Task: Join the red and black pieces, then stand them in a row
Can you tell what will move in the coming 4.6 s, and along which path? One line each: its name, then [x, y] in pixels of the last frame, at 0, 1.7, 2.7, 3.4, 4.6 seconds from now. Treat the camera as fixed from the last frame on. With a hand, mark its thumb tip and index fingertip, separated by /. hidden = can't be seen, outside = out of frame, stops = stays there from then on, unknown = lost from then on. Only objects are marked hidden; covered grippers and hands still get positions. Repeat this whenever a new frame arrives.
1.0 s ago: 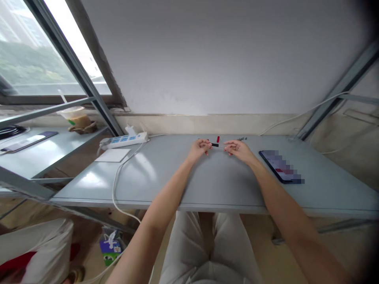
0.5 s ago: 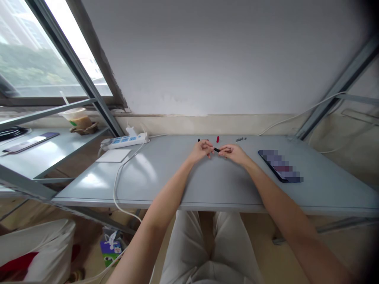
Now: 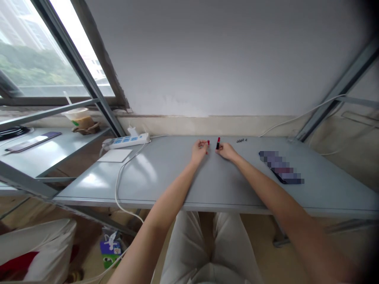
small red cylindrical piece: [219, 140] [219, 140] hidden [217, 150] [219, 151]
left hand: [208, 144]/[208, 144] [224, 151]/[221, 137] unknown
right hand: [216, 152]/[216, 151] [223, 145]/[223, 146] [238, 146]/[236, 143] [225, 147]/[223, 148] [222, 149]/[220, 150]

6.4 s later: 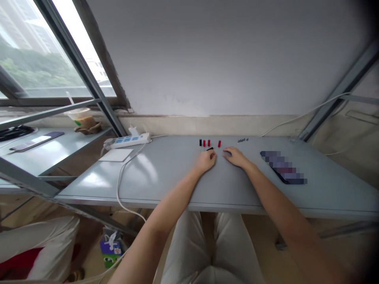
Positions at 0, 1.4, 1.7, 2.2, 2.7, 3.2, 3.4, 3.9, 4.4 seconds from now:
small red cylindrical piece: [220, 144] [220, 144] [220, 144] [219, 143] [217, 152] [221, 153] [218, 152] stops
left hand: [216, 156]/[217, 158] [215, 155]/[216, 157] [211, 155]/[212, 156] [212, 156]/[213, 157] [213, 153]/[215, 152] [219, 155]/[220, 154] [216, 152]/[215, 152] [211, 148]/[211, 151] [214, 152]/[216, 150]
right hand: [223, 155]/[222, 151] [223, 155]/[222, 151] [223, 153]/[223, 149] [217, 148]/[217, 147] [218, 154]/[218, 154] stops

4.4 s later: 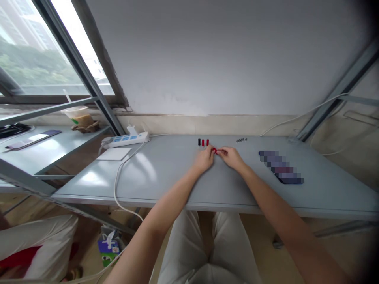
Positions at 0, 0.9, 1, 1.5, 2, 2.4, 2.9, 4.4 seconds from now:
small red cylindrical piece: [215, 150] [223, 140] [223, 139] stops
right hand: [217, 152]/[216, 152] [222, 143]/[223, 143] [221, 142]/[222, 142] [220, 140]/[221, 141] [221, 140]/[222, 141] [221, 140]/[222, 141] [224, 142]/[223, 143] [218, 145]/[218, 149]

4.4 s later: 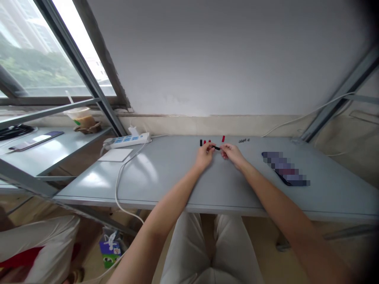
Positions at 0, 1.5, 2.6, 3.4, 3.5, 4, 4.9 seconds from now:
small black cylindrical piece: [217, 148] [212, 147] [218, 152] [223, 142] stops
left hand: [213, 149]/[216, 146] [210, 142]/[212, 147] [219, 156]/[218, 156] [225, 145]/[224, 145] [224, 144]/[224, 144] [223, 143]/[222, 142] [225, 145]/[222, 143]
right hand: [220, 146]/[220, 150] [218, 150]/[216, 147] [227, 152]/[226, 151] [227, 145]/[227, 145] stops

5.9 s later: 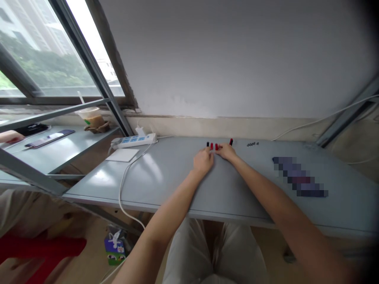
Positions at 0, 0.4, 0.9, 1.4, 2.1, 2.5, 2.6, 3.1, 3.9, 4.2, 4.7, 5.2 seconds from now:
small red cylindrical piece: [211, 146] [211, 146] [211, 146] [211, 146] [211, 146] [211, 146] [211, 146] [211, 146] [221, 151] [222, 150] [218, 150] [217, 148]
small red cylindrical piece: [217, 147] [219, 155] [213, 152] [229, 149] [230, 146] stops
left hand: [213, 154]/[212, 150] [215, 155]/[217, 154] [213, 153]/[213, 152] [227, 151]/[229, 150] [229, 149]/[229, 148] [230, 149]/[228, 148] [231, 149]/[228, 148] [221, 155]/[219, 140] [219, 150]/[221, 149] [219, 150]/[222, 148] [213, 147]/[218, 148] [221, 149]/[221, 149]
right hand: [215, 152]/[216, 151] [220, 157]/[221, 158] [233, 157]/[233, 157] [237, 151]/[238, 153] [234, 150]/[236, 151] [234, 149]/[236, 149] [234, 149]/[236, 149] [237, 151]/[239, 152] [228, 148]/[227, 153] [227, 147]/[227, 154] [225, 150]/[225, 152] [224, 154]/[223, 152]

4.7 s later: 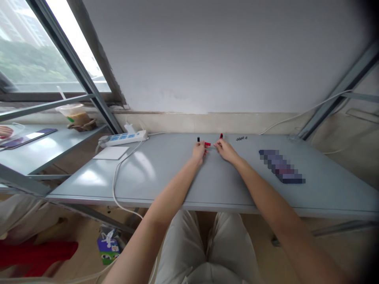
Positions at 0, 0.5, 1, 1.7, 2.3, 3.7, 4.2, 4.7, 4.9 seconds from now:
small black cylindrical piece: [198, 140] [198, 140] [198, 140] [198, 140] [198, 140] hidden [202, 146] [208, 145] [207, 146]
small red cylindrical piece: [208, 144] [207, 142] [209, 144] [212, 146] [218, 141] stops
left hand: [204, 142]/[208, 143] [210, 143]/[211, 144] [212, 145]/[211, 145] [214, 148]/[214, 147] [219, 144]/[218, 144] [208, 137]/[209, 134] [200, 144]/[204, 146] [205, 145]/[209, 144] [203, 144]/[208, 144]
right hand: [215, 144]/[215, 146] [215, 148]/[214, 147] [224, 149]/[223, 147] [224, 147]/[226, 148] [223, 146]/[224, 147] [224, 146]/[225, 146] [221, 144]/[223, 150] [213, 142]/[214, 150] [212, 143]/[214, 149]

